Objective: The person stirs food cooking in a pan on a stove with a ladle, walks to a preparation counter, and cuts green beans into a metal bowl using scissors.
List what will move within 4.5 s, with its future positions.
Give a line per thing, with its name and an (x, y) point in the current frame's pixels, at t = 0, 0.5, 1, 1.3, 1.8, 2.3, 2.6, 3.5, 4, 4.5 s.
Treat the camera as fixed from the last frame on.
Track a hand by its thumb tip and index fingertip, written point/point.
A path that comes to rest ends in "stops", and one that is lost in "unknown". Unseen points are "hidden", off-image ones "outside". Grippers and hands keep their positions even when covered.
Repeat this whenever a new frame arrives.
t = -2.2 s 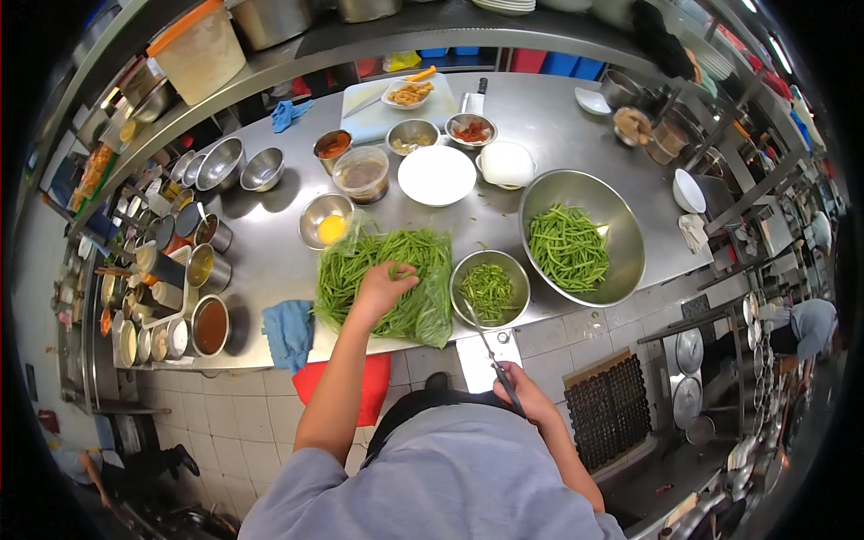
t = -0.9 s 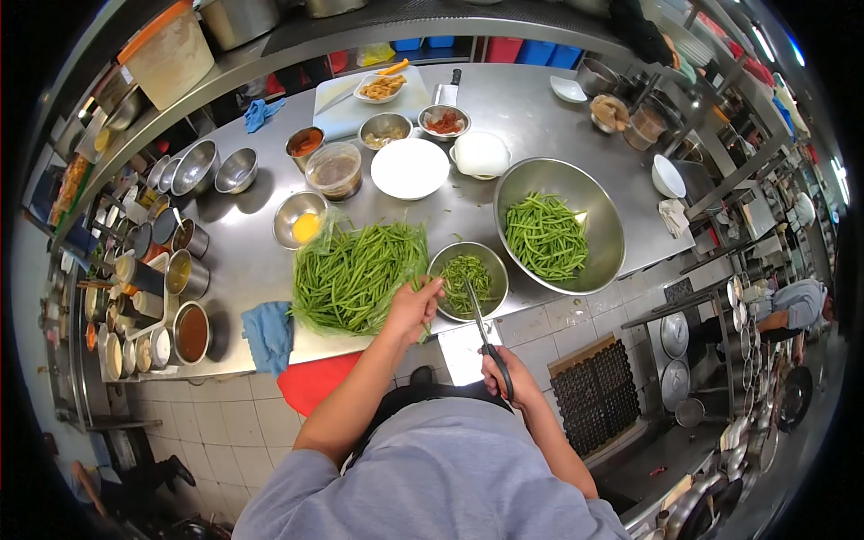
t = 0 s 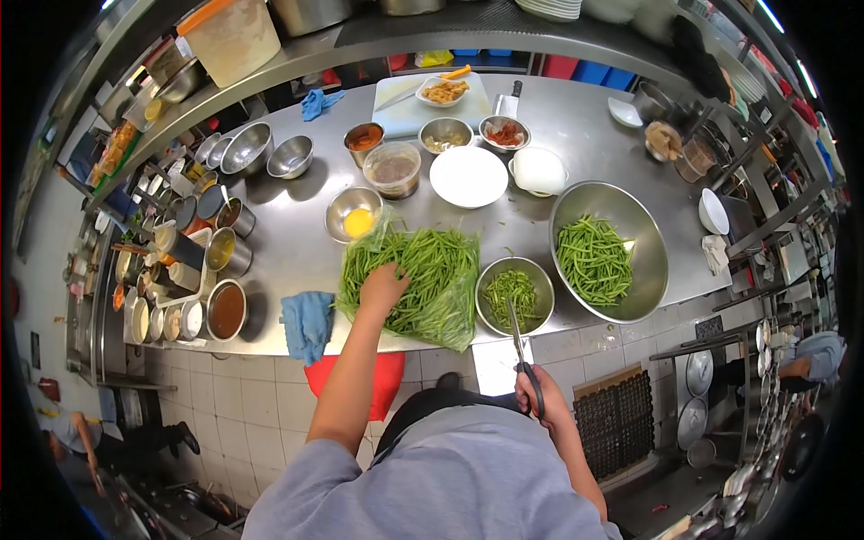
small bunch of green beans: (397, 274) (412, 264) (493, 299) (501, 302) (485, 288) (496, 306) (499, 308) (572, 268) hidden hidden
left hand: (408, 273)/(400, 273) (427, 264)/(423, 267) (502, 310)/(496, 310) (513, 312)/(505, 310) (486, 274)/(487, 277) (514, 302)/(513, 303) (518, 307)/(517, 306) (575, 236)/(577, 239) (427, 246)/(426, 237) (406, 274)/(403, 266)

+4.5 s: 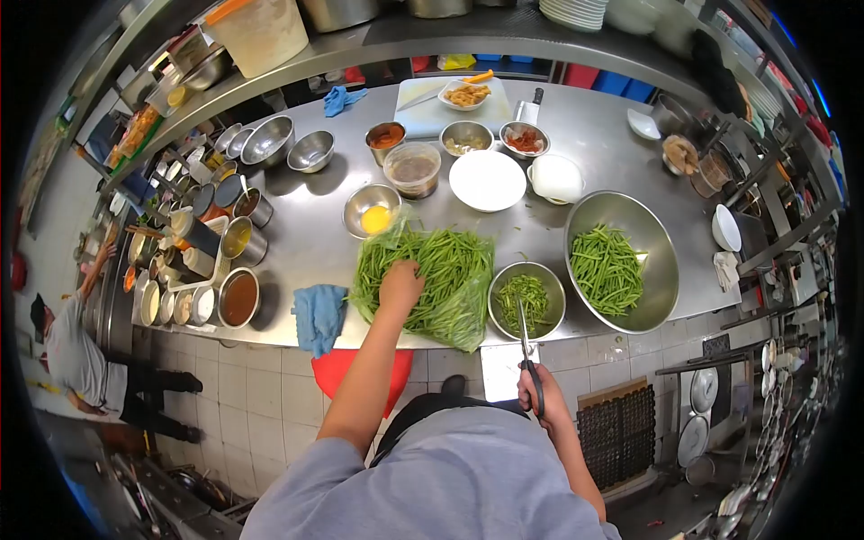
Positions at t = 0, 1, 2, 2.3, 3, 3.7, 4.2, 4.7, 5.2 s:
small bunch of green beans: hidden hidden (443, 259) (509, 294) (510, 307) (513, 315) (501, 286) (510, 306) (500, 287)
left hand: (421, 273)/(418, 265) (432, 251)/(428, 247) (449, 255)/(448, 255) (509, 294)/(515, 302) (509, 304)/(514, 309) (516, 316)/(524, 317) (502, 273)/(505, 271) (513, 295)/(515, 294) (492, 269)/(498, 269)
right hand: (522, 369)/(520, 366) (528, 375)/(527, 373) (526, 384)/(531, 369) (524, 379)/(536, 359) (528, 383)/(541, 366) (533, 373)/(537, 366) (526, 377)/(530, 363) (527, 372)/(529, 366) (518, 388)/(527, 370)

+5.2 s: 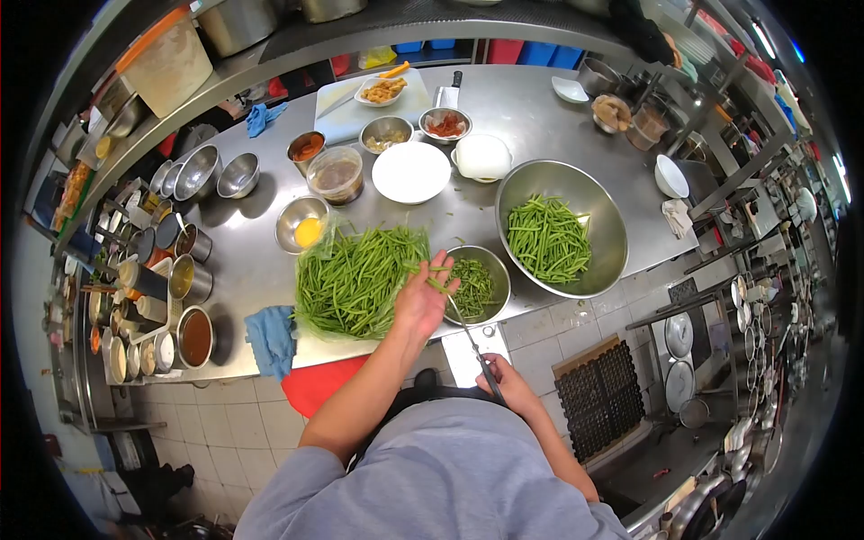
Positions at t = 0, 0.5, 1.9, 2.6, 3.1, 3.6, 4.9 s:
black-handled scissors: (477, 351) (482, 354) (493, 351) (496, 348) (498, 348) (510, 347) (490, 336)
small bunch of green beans: (436, 277) (437, 280) (458, 279) (461, 276) (464, 274) (457, 263) hidden
left hand: (424, 260)/(430, 260) (430, 265)/(431, 263) (457, 266)/(461, 264) (463, 266)/(467, 266) (471, 273)/(476, 266) (456, 248)/(461, 247) (360, 264)/(356, 258)
right hand: (476, 374)/(483, 354) (481, 375)/(479, 360) (498, 379)/(501, 358) (502, 377)/(506, 356) (499, 374)/(510, 354) (508, 368)/(523, 353) (486, 359)/(494, 344)

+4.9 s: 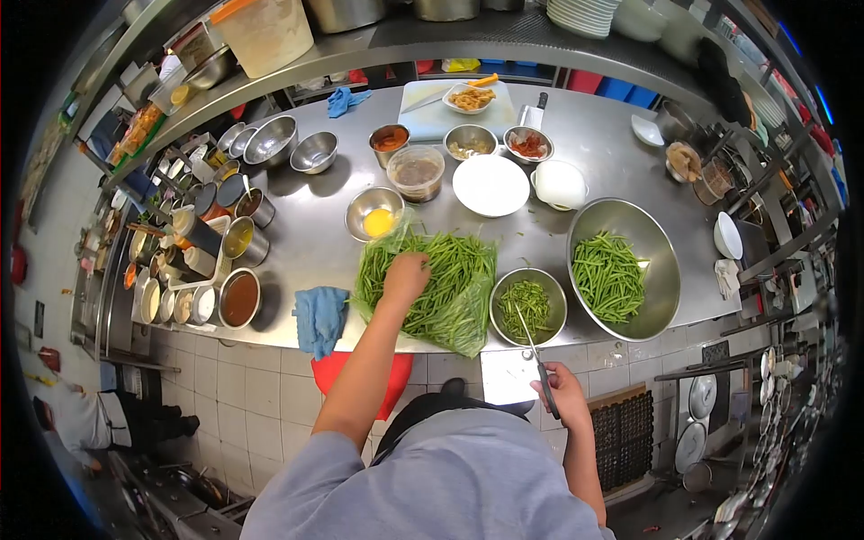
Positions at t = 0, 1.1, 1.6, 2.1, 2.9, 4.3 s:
small bunch of green beans: hidden (524, 311) (511, 322) (508, 306) (434, 278) (509, 313)
left hand: (428, 265)/(425, 258) (526, 318)/(525, 313) (516, 315)/(514, 317) (509, 300)/(509, 299) (437, 278)/(441, 270) (514, 303)/(517, 308)

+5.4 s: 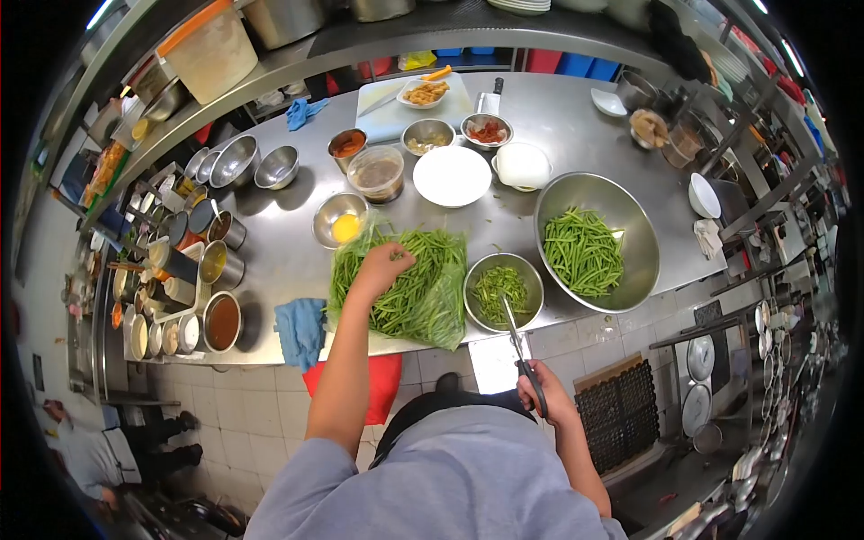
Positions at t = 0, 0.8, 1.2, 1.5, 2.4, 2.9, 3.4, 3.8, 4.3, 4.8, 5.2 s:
small bunch of green beans: (400, 256) (473, 281) (489, 296) (467, 288) (434, 258) (486, 302) (473, 286) (475, 296) (481, 303) (471, 246) hidden
left hand: (413, 258)/(406, 255) (478, 280)/(478, 280) (492, 293)/(492, 293) (468, 277)/(472, 280) (441, 260)/(438, 252) (487, 308)/(486, 300) (477, 280)/(481, 274) (477, 287)/(480, 281) (477, 285)/(486, 290) (468, 218)/(480, 225) (515, 220)/(514, 219)

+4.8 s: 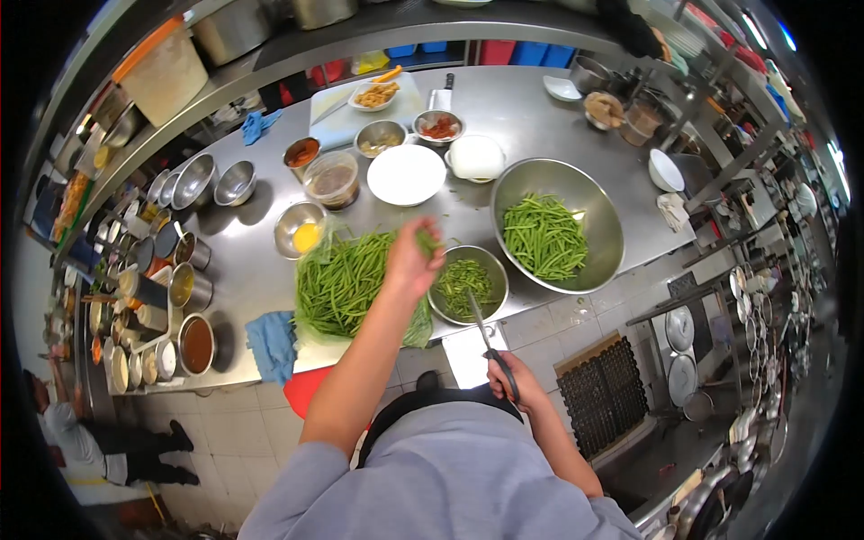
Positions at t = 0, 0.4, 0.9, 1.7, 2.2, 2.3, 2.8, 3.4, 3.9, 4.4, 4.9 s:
black-handled scissors: (489, 347) (500, 345) (493, 335) (461, 340) (495, 336) (503, 337) (518, 328) (525, 325) (524, 330) (500, 325) (504, 331)
small bunch of green beans: hidden hidden hidden hidden hidden hidden hidden hidden (340, 276) (448, 275) (449, 298)
left hand: (421, 213)/(434, 220) (469, 211)/(469, 210) (351, 291)/(347, 281) (382, 302)/(362, 282) (363, 285)/(350, 272) (355, 281)/(345, 265) (322, 276)/(313, 258) (361, 264)/(357, 263) (345, 255)/(346, 262) (421, 264)/(422, 272) (439, 272)/(443, 277)
right hand: (489, 358)/(486, 356) (497, 358)/(497, 352) (490, 352)/(490, 350) (460, 354)/(461, 349) (493, 352)/(492, 347) (502, 351)/(500, 347) (517, 344)/(514, 340) (524, 339)/(522, 336) (523, 345)/(522, 340) (502, 346)/(497, 334) (504, 345)/(501, 338)

